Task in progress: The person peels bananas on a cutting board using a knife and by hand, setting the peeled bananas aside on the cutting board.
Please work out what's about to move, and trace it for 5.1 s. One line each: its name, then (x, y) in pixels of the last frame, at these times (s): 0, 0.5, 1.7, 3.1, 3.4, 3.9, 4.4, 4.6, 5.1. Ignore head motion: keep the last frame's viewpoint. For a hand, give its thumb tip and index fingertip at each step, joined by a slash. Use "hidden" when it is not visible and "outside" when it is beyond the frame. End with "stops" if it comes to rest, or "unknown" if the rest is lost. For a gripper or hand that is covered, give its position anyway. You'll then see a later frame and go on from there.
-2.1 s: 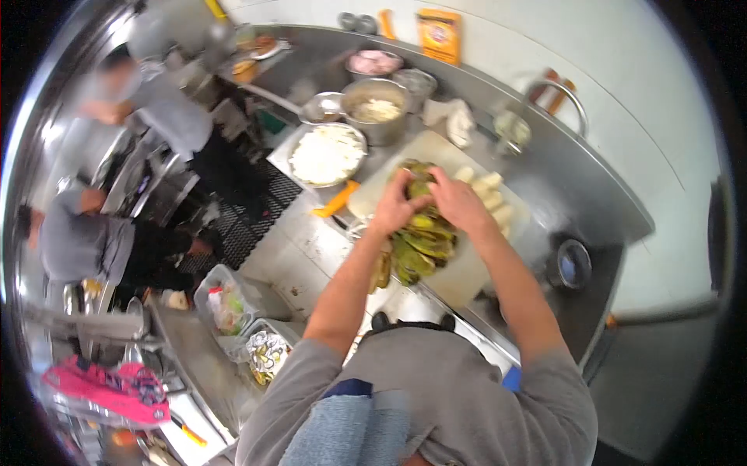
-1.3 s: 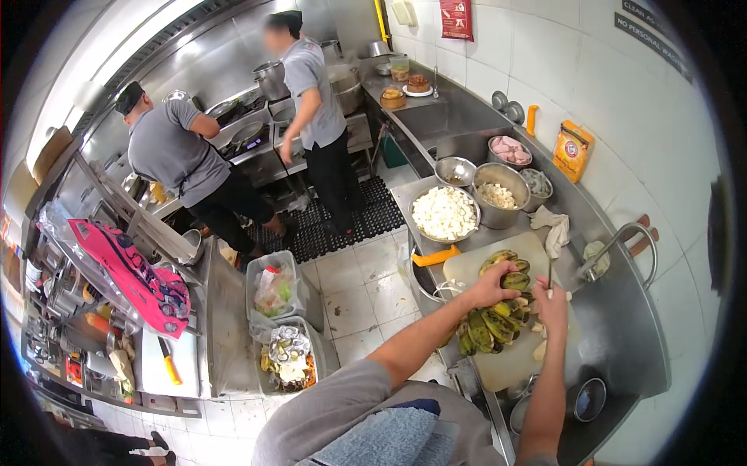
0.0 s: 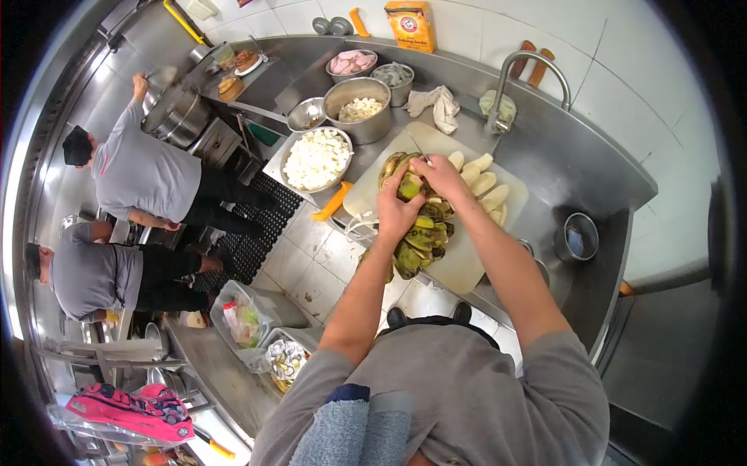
white-handled knife: (423, 156) (429, 152) (250, 267) (399, 216) (396, 216) (398, 215) (396, 213) (398, 213) (413, 216)
banana: (410, 185) (409, 191) hidden (398, 196) (397, 196) (399, 195) stops
left hand: (420, 192)/(406, 165) (421, 197)/(408, 177) (422, 195)/(402, 170) (396, 179)/(412, 183) (396, 179)/(412, 181) (401, 185)/(410, 180) (399, 175)/(408, 172) stops
right hand: (411, 163)/(415, 169) (417, 155)/(426, 167) (234, 284)/(242, 269) (393, 232)/(405, 213) (393, 232)/(403, 214) (394, 233)/(402, 217) (390, 235)/(403, 216) stops

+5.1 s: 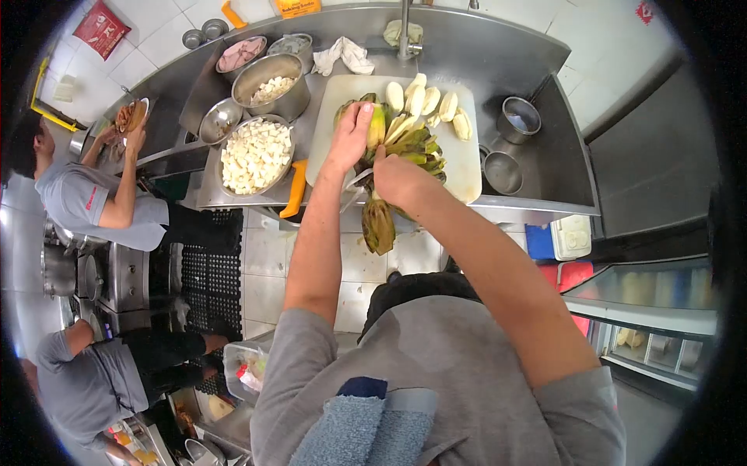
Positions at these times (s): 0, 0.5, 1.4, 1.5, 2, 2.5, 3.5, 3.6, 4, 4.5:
white-handled knife: (405, 141) (433, 130) (387, 112) (389, 111) (381, 100) (377, 103) (378, 94) (379, 91) (377, 98) (376, 107)
right hand: (386, 175)/(385, 148) (408, 128)/(409, 126) (369, 110)/(370, 113) (369, 109)/(368, 112) (380, 117)/(375, 105) (377, 119)/(377, 105) (379, 104)/(375, 107) (380, 103)/(376, 107) (383, 115)/(377, 116) (381, 125)/(373, 123)

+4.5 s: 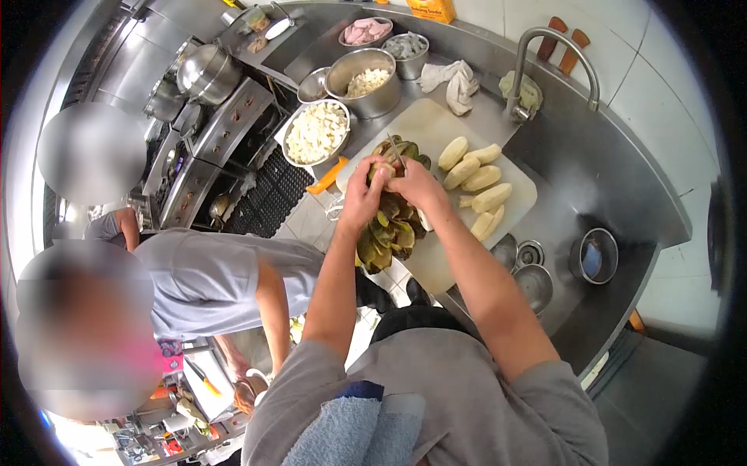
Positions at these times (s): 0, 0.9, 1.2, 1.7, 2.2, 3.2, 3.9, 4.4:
white-handled knife: (399, 160) (411, 162) (371, 156) (359, 161) (372, 152) (369, 159) stops
banana: (382, 174) (364, 176) (361, 173) (356, 170) (359, 171) stops
left hand: (384, 169)/(383, 161) (344, 160)/(350, 154) (344, 164)/(344, 157) (346, 167)/(344, 158) (347, 165)/(347, 157) (342, 166)/(344, 157) (364, 171)/(351, 168) (362, 167)/(350, 169)
right hand: (385, 180)/(392, 172) (404, 173)/(415, 171) (369, 178)/(379, 161) (366, 176)/(370, 167) (369, 173)/(375, 162) (372, 171)/(368, 157) (374, 173)/(373, 164) (376, 168)/(374, 162)

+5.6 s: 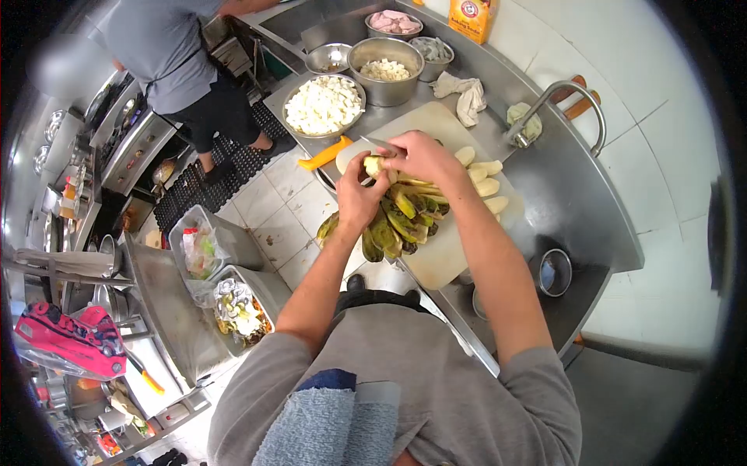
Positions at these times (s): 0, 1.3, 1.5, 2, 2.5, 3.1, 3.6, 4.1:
left hand: (383, 173)/(369, 155) (384, 165)/(374, 145) (392, 171)/(384, 145) (391, 163)/(375, 152) (380, 168)/(367, 154) stops
right hand: (384, 162)/(388, 151) (385, 149)/(382, 141) (385, 139)/(390, 137) (393, 160)/(401, 153) (391, 160)/(394, 156) (385, 154)/(388, 152) stops

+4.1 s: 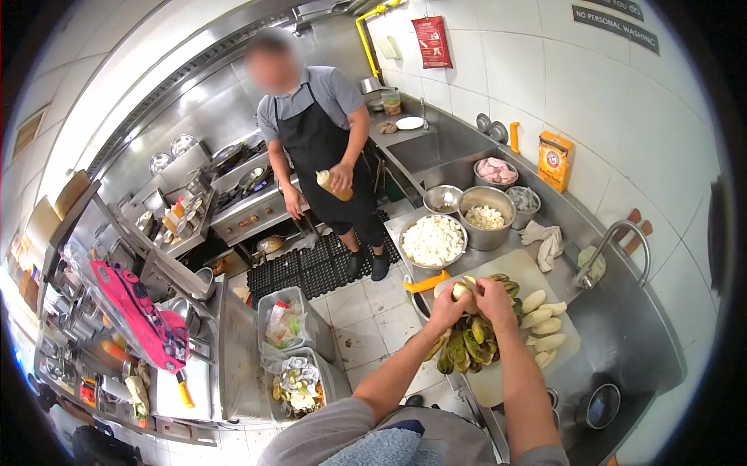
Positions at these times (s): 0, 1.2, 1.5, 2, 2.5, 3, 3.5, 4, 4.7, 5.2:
white-handled knife: (473, 284) (474, 278) (494, 273) (491, 283) (483, 287) (490, 279) (486, 272) (490, 266) (547, 295) (556, 379)
banana: (463, 295) (461, 287) (467, 291) (483, 299) (485, 303) (489, 301) (484, 301) (464, 313) (414, 295) (527, 277)
left hand: (467, 294)/(459, 284) (472, 285)/(462, 280) (477, 291)/(464, 283) (492, 302)/(482, 290) (499, 305)/(485, 296) (504, 305)/(490, 296) (498, 305)/(484, 296) (471, 316)/(464, 307) (414, 291)/(415, 287) (536, 276)/(529, 263)
right hand: (475, 288)/(478, 286) (476, 286)/(479, 279) (481, 279)/(486, 271) (484, 292)/(489, 287) (491, 295)/(493, 291) (494, 288)/(492, 284) (486, 286)/(488, 276) (488, 277)/(493, 270) (535, 303)/(542, 293) (538, 375)/(547, 369)

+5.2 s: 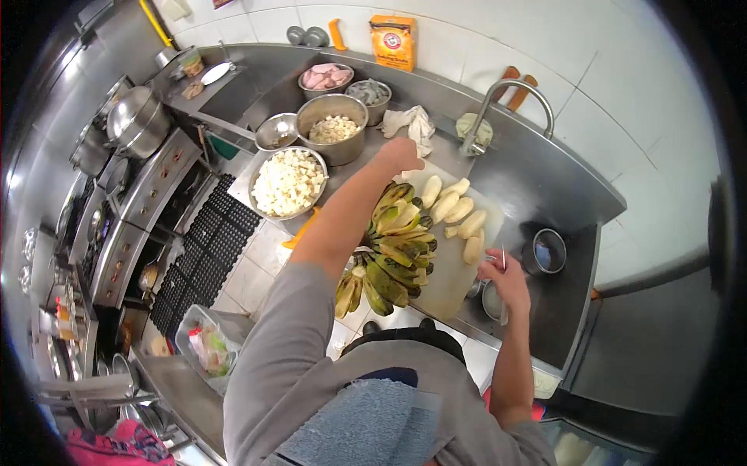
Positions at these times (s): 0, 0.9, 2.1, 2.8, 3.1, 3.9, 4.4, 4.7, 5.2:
white-handled knife: (503, 260) (481, 208) hidden hidden hidden (414, 185) (399, 179) (397, 172) (403, 179)
banana: (411, 170) (425, 179) (425, 179) (425, 179) (425, 179) hidden hidden hidden hidden
left hand: (422, 165)/(406, 155) (406, 206)/(396, 186) (404, 214)/(385, 194) (405, 214)/(385, 197) (405, 211)/(386, 197) (403, 206)/(370, 199) (399, 204)/(375, 195) (404, 211)/(381, 195) (397, 212)/(376, 192)
right hand: (482, 265)/(486, 253) (466, 198)/(457, 202) (413, 213)/(408, 190) (401, 205)/(400, 191) (398, 203)/(396, 187) (394, 198)/(390, 188) (384, 190)/(380, 188) (383, 181)/(380, 185) (384, 171)/(387, 183)

